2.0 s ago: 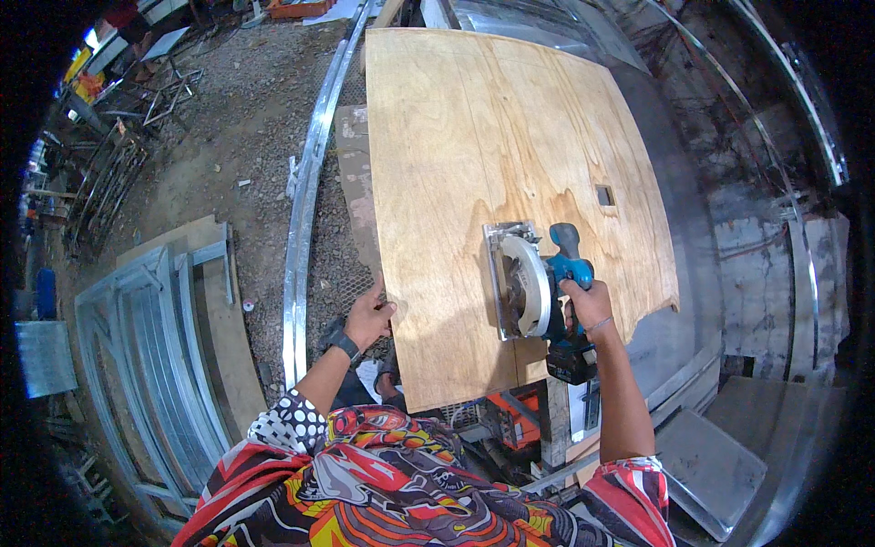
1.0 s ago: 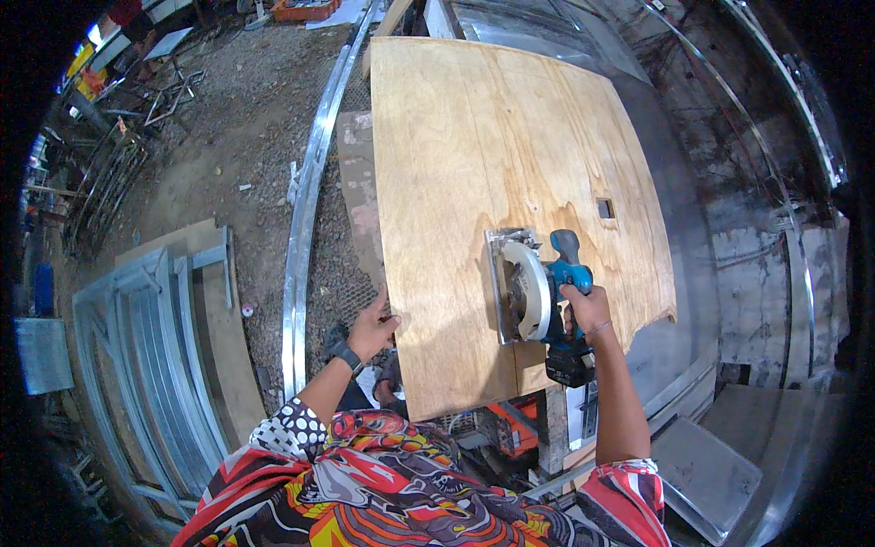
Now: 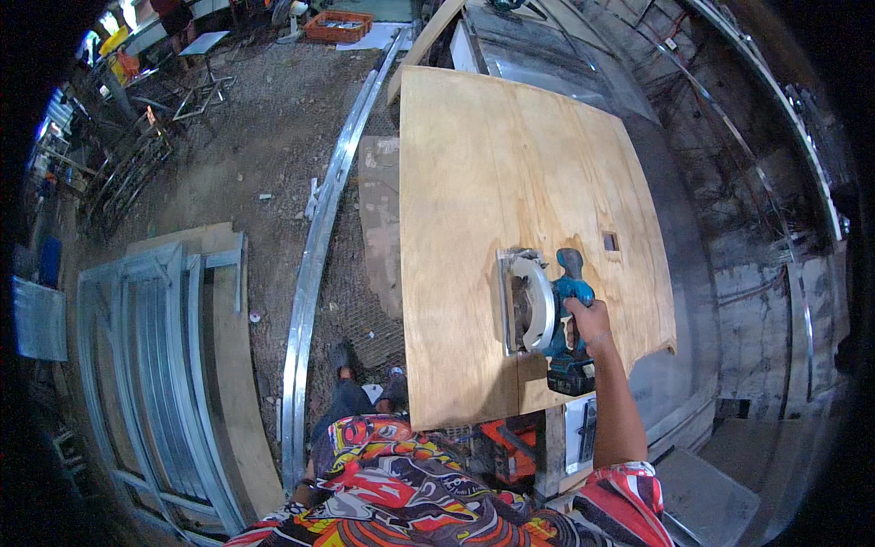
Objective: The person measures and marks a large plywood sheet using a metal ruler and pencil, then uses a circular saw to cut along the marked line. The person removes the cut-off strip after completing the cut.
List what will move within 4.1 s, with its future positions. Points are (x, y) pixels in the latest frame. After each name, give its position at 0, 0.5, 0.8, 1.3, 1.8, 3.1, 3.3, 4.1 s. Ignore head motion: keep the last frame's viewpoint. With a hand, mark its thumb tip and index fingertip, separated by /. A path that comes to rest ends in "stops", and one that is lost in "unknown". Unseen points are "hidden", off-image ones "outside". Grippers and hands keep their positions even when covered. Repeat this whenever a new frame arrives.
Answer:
left hand: (324, 461)/(313, 448) (329, 448)/(320, 435) (328, 449)/(319, 438) (328, 444)/(320, 434) (329, 444)/(321, 436) (416, 344)/(413, 318) (416, 342)/(415, 321) (418, 345)/(417, 325)

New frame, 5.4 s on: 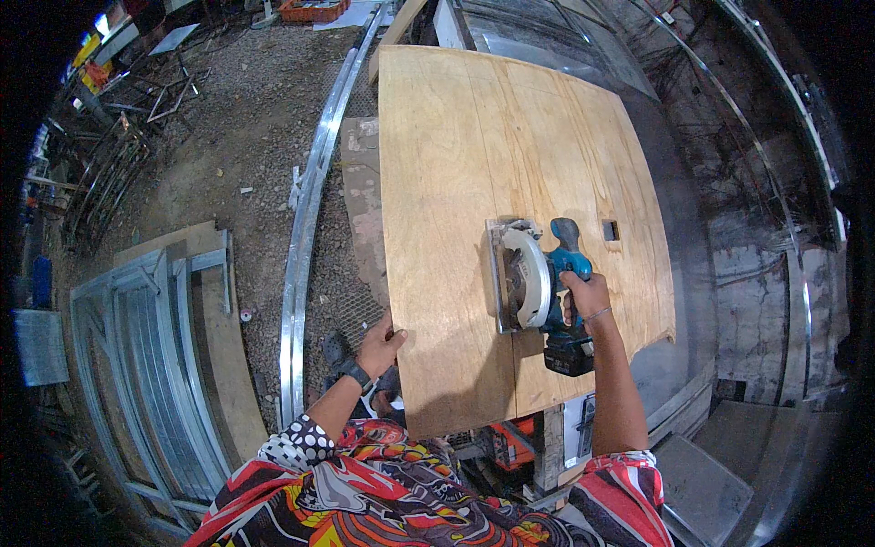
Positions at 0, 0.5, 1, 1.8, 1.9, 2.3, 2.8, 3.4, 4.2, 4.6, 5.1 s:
teal cordless circular saw: (544, 282) (544, 279) (543, 280) (545, 274) (546, 273) (548, 266) (548, 267) (549, 265) (545, 237) stops
left hand: (405, 333)/(402, 310) (405, 330)/(402, 308) (404, 334)/(402, 313) (405, 337)/(402, 312) (406, 339)/(402, 314) (410, 333)/(402, 305) (409, 337)/(405, 315) (406, 341)/(402, 318) (394, 310)/(387, 297) (390, 268)/(385, 244) (390, 272)/(385, 248)
right hand: (564, 271)/(568, 282) (564, 272)/(569, 269) (564, 273)/(566, 273) (565, 263)/(566, 274) (566, 263)/(567, 276) (567, 259)/(569, 263) (566, 260)/(568, 264) (567, 256)/(569, 268) (563, 226)/(567, 239) stops

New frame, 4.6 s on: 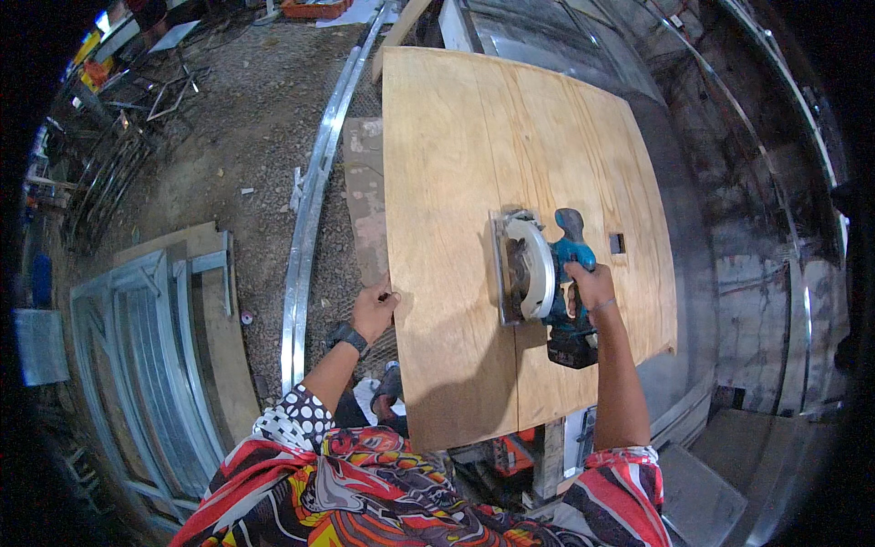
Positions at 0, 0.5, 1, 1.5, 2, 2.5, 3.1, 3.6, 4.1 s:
teal cordless circular saw: (548, 273) (547, 273) (547, 265) (546, 265) (547, 263) (547, 260) (543, 258) (545, 250) (546, 247)
left hand: (396, 299)/(391, 272) (397, 303)/(392, 277) (396, 302)/(394, 277) (397, 304)/(395, 278) (397, 309)/(394, 286) (397, 305)/(397, 292) (392, 277)/(394, 267) stops
right hand: (568, 264)/(568, 273) (567, 263)/(568, 275) (566, 256)/(568, 265) (567, 256)/(568, 257) (567, 254)/(569, 257) (568, 252)/(569, 258) (564, 251)/(565, 257) (567, 240)/(570, 246) (566, 236)/(570, 240)

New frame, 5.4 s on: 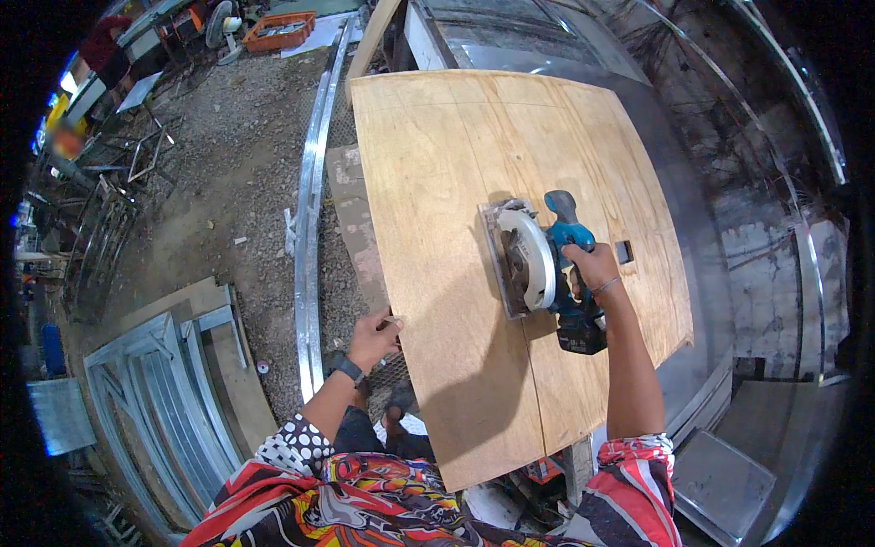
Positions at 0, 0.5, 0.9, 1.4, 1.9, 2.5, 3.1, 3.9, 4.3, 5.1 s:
teal cordless circular saw: (547, 261) (545, 258) (544, 256) (543, 253) (541, 246) (540, 241) (536, 227) (534, 223) (536, 226) (538, 210)
left hand: (399, 322)/(398, 313) (389, 279)/(389, 265) (388, 282)/(387, 267) (387, 283)/(387, 268) (386, 282)/(385, 266) (386, 279)/(386, 265) (385, 272)/(387, 258) (386, 279)/(383, 267) (378, 259)/(382, 250) (371, 235)/(376, 223)
right hand: (566, 249)/(569, 261) (566, 246)/(569, 249) (564, 245)/(568, 249) (564, 240)/(567, 247) (561, 234)/(566, 237) (560, 227)/(564, 233) (555, 213)/(560, 218) (553, 208)/(558, 217) (556, 217)/(560, 223) (559, 189)/(565, 196)

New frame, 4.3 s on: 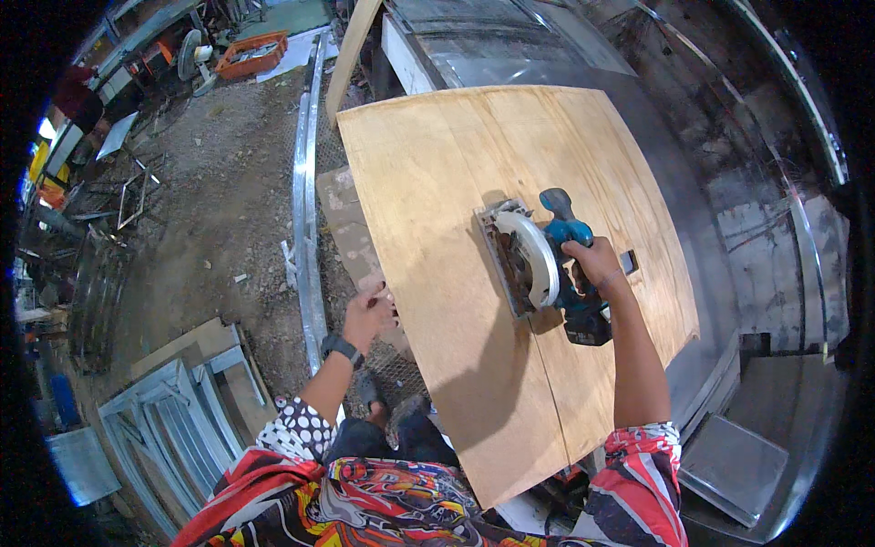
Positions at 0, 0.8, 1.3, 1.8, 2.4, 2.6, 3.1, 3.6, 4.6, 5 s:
teal cordless circular saw: (547, 257) (549, 244) (561, 246) (538, 248) (534, 248) (536, 251) (524, 222) (507, 206) (513, 203) (529, 223)
left hand: (390, 301)/(393, 290) (382, 281)/(384, 267) (417, 285)/(417, 275) (384, 289)/(386, 277) (380, 292)/(381, 279) (381, 296)/(382, 283) (365, 278)/(370, 271) (354, 267)/(362, 261) (356, 265)/(362, 255) (374, 278)/(377, 266)
right hand: (567, 247)/(570, 250) (570, 222)/(575, 227) (577, 231)/(581, 236) (556, 231)/(564, 226) (552, 230)/(559, 229) (553, 232)/(560, 232) (539, 196)/(551, 205) (522, 177)/(532, 197) (529, 178)/(539, 197) (545, 197)/(553, 213)

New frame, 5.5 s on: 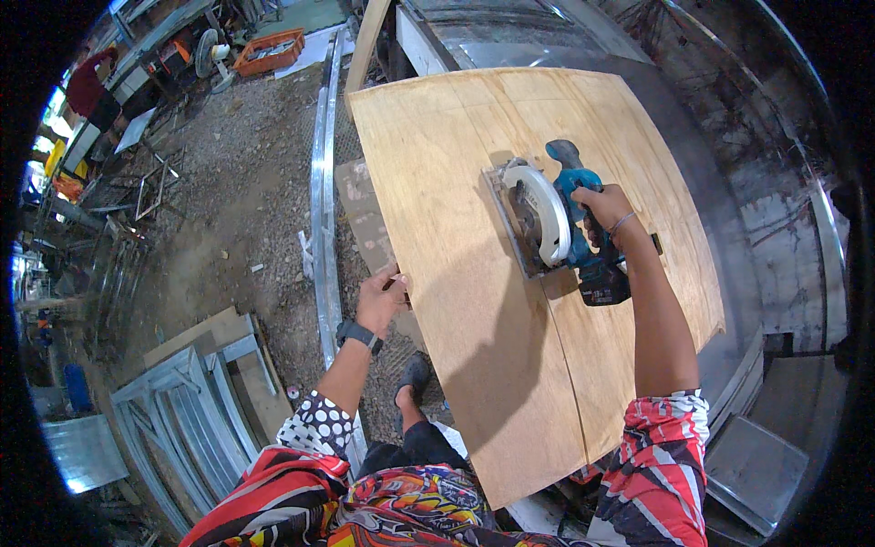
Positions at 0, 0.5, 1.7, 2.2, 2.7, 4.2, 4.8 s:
teal cordless circular saw: (558, 217) (561, 216) (565, 217) (567, 218) (570, 222) stops
left hand: (405, 276)/(409, 271) (408, 280)/(412, 272) (417, 285)/(420, 273) (422, 288)/(421, 272) (426, 291)/(426, 278) (435, 307)/(436, 290) (434, 310)/(434, 293)
right hand: (575, 196)/(583, 210) (578, 193)/(584, 207) (582, 194)/(587, 208) (585, 196)/(589, 210) (587, 200)/(596, 213) (593, 205)/(597, 216) (594, 203)/(597, 214)

